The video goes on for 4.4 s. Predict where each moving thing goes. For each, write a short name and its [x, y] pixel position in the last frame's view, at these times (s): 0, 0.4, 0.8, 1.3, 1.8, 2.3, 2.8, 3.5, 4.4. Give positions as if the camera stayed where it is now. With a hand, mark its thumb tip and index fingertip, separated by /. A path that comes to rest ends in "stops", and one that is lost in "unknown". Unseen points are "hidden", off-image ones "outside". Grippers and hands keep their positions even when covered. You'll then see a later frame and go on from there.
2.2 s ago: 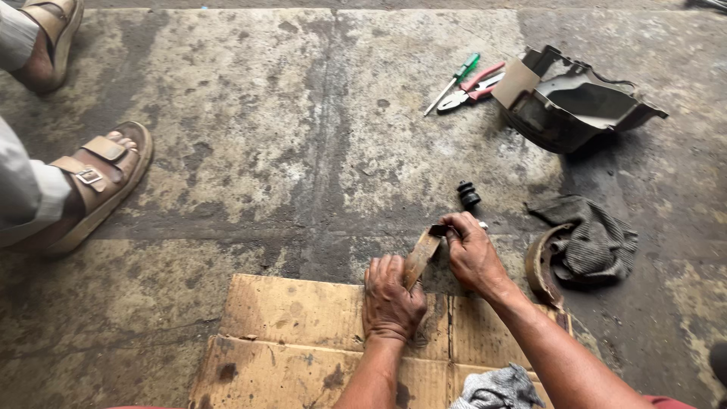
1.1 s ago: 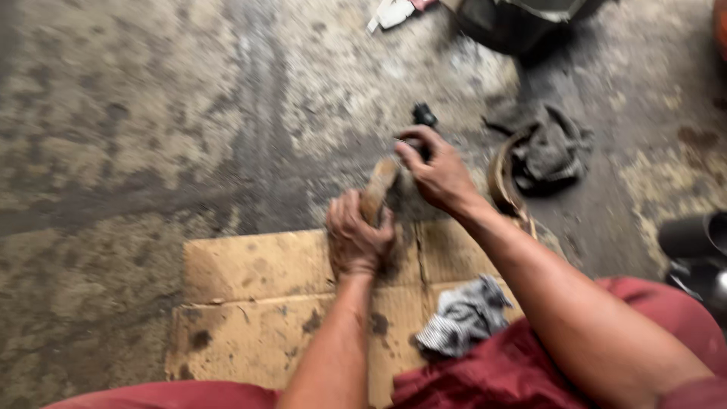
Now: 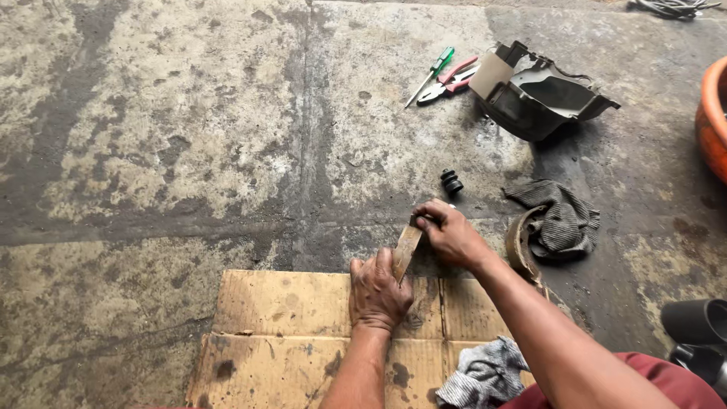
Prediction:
curved brown brake shoe: [406, 249] [406, 257] [403, 261] [408, 264] [406, 249] [408, 250] [412, 263] [407, 265] [406, 258]
left hand: [401, 276]/[392, 260] [402, 273]/[391, 261] [400, 270]/[395, 259] [400, 268]/[395, 261] [403, 273]/[391, 260] [402, 277]/[396, 268] [409, 275]/[403, 270] [404, 273]/[398, 271] [411, 266]/[399, 281]
right hand: [414, 229]/[410, 226] [414, 237]/[408, 234] [416, 226]/[405, 222] [414, 226]/[396, 220] [419, 223]/[407, 216] [411, 225]/[402, 218] [424, 239]/[409, 233] [405, 245]/[400, 239] [408, 239]/[403, 232]

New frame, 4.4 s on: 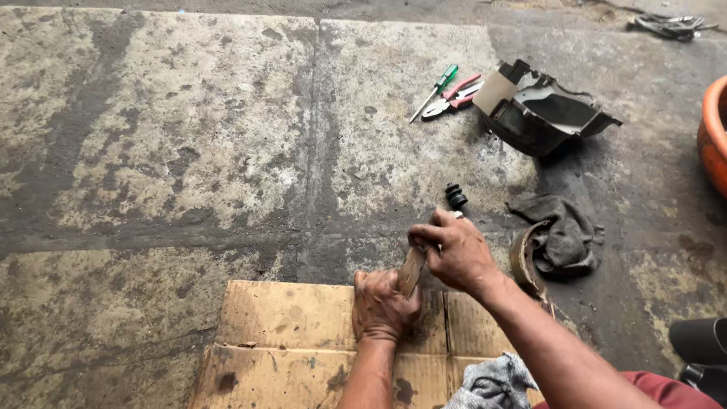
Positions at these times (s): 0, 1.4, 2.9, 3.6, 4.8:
small flat metal blade: [441, 227] [430, 240] [411, 260] [424, 267] [421, 263]
right hand: [414, 250]/[409, 243] [416, 269]/[411, 256] [420, 254]/[411, 251] [426, 262]/[415, 254] [424, 263]/[418, 261]

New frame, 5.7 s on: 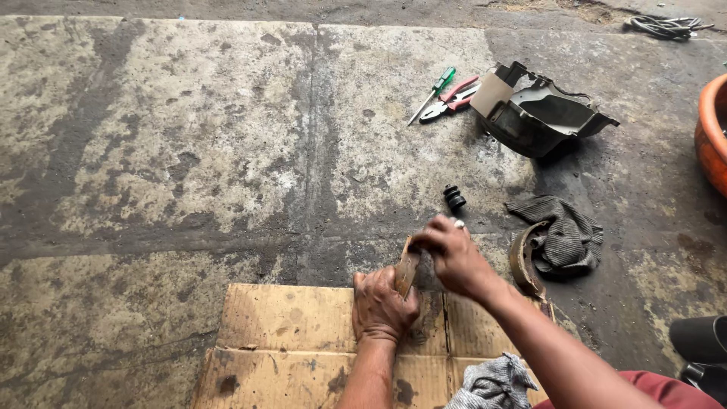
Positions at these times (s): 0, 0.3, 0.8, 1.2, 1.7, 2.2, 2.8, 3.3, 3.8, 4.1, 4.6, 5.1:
curved brown brake shoe: [407, 268] [407, 262] [404, 263] [404, 262] [405, 263] [403, 261] [403, 284] [408, 270] [403, 259] [397, 262] [397, 269] [404, 269]
small flat metal blade: [438, 233] [434, 225] [435, 225] [436, 225] [434, 221] [432, 222] [430, 247] [439, 234] [437, 223] [432, 222] [423, 223] [432, 227]
right hand: [434, 246]/[421, 250] [422, 244]/[409, 243] [416, 246]/[409, 245] [428, 239]/[414, 233] [415, 252]/[406, 246] [420, 242]/[404, 235] [419, 242]/[403, 240] [421, 238]/[406, 232] [422, 246]/[415, 241] [424, 244]/[412, 238] [425, 246]/[403, 239] [426, 242]/[405, 235]

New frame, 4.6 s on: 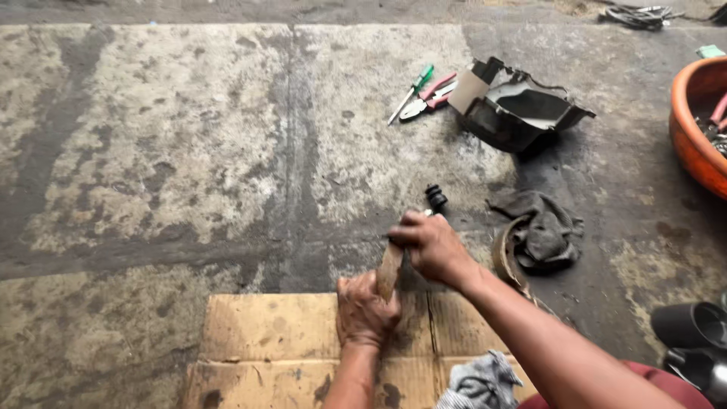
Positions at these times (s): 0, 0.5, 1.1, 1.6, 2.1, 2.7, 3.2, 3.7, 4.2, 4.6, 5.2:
curved brown brake shoe: [390, 269] [396, 269] [397, 277] [396, 266] [396, 267] [394, 275] [392, 283] [396, 288] [402, 283] [399, 273] [396, 278]
small flat metal blade: [412, 223] [422, 226] [422, 237] [425, 226] [427, 226] [421, 237] [411, 243] [415, 246] [420, 238] [422, 230] [426, 235]

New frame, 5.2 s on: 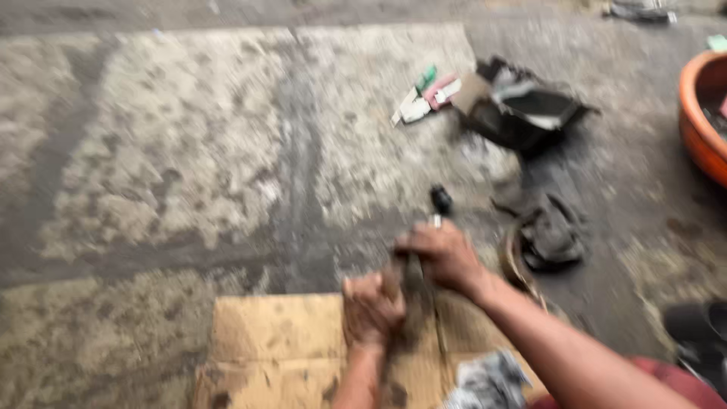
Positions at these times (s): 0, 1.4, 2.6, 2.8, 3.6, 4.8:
curved brown brake shoe: [393, 276] [411, 270] [409, 256] [412, 252] [409, 253] [406, 244]
small flat metal blade: [424, 233] [458, 255] [454, 229] [465, 220] [458, 225] [468, 210]
left hand: [395, 281]/[383, 286] [411, 287]/[403, 275] [425, 257]/[421, 244] [428, 254]/[423, 243] [418, 256]/[409, 245] [421, 256]/[411, 241]
right hand: [404, 249]/[391, 245] [463, 235]/[452, 233] [438, 239]/[423, 236] [439, 233]/[422, 233] [433, 235]/[423, 234] [452, 219]/[438, 211]

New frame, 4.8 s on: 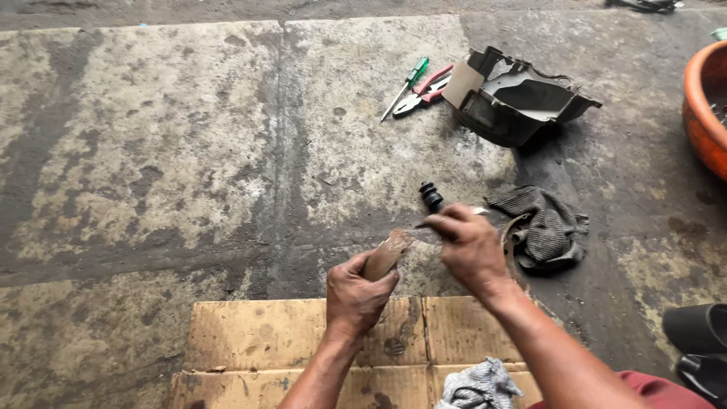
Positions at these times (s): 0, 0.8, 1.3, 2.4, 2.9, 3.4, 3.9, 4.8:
curved brown brake shoe: [386, 254] [384, 252] [388, 254] [382, 263] [380, 249] [396, 264] [450, 294] [365, 241]
small flat metal blade: [448, 219] [437, 225] [433, 223] [420, 242] [443, 260] stops
light grey rag: [479, 386] [479, 386] [479, 386] [479, 386] [474, 344] [470, 303] [458, 220] [361, 399]
left hand: [401, 267]/[392, 251] [400, 265]/[390, 245] [400, 263]/[392, 250] [406, 261]/[394, 257] [381, 267]/[393, 254] [387, 245]/[405, 237] [425, 277]/[454, 272] [370, 272]/[360, 236]
right hand: [434, 227]/[418, 220] [431, 227]/[412, 219] [416, 235]/[398, 231] [405, 252]/[386, 248] [452, 395]/[443, 370] [473, 271]/[467, 251] [453, 213]/[461, 205] [406, 379]/[416, 329]

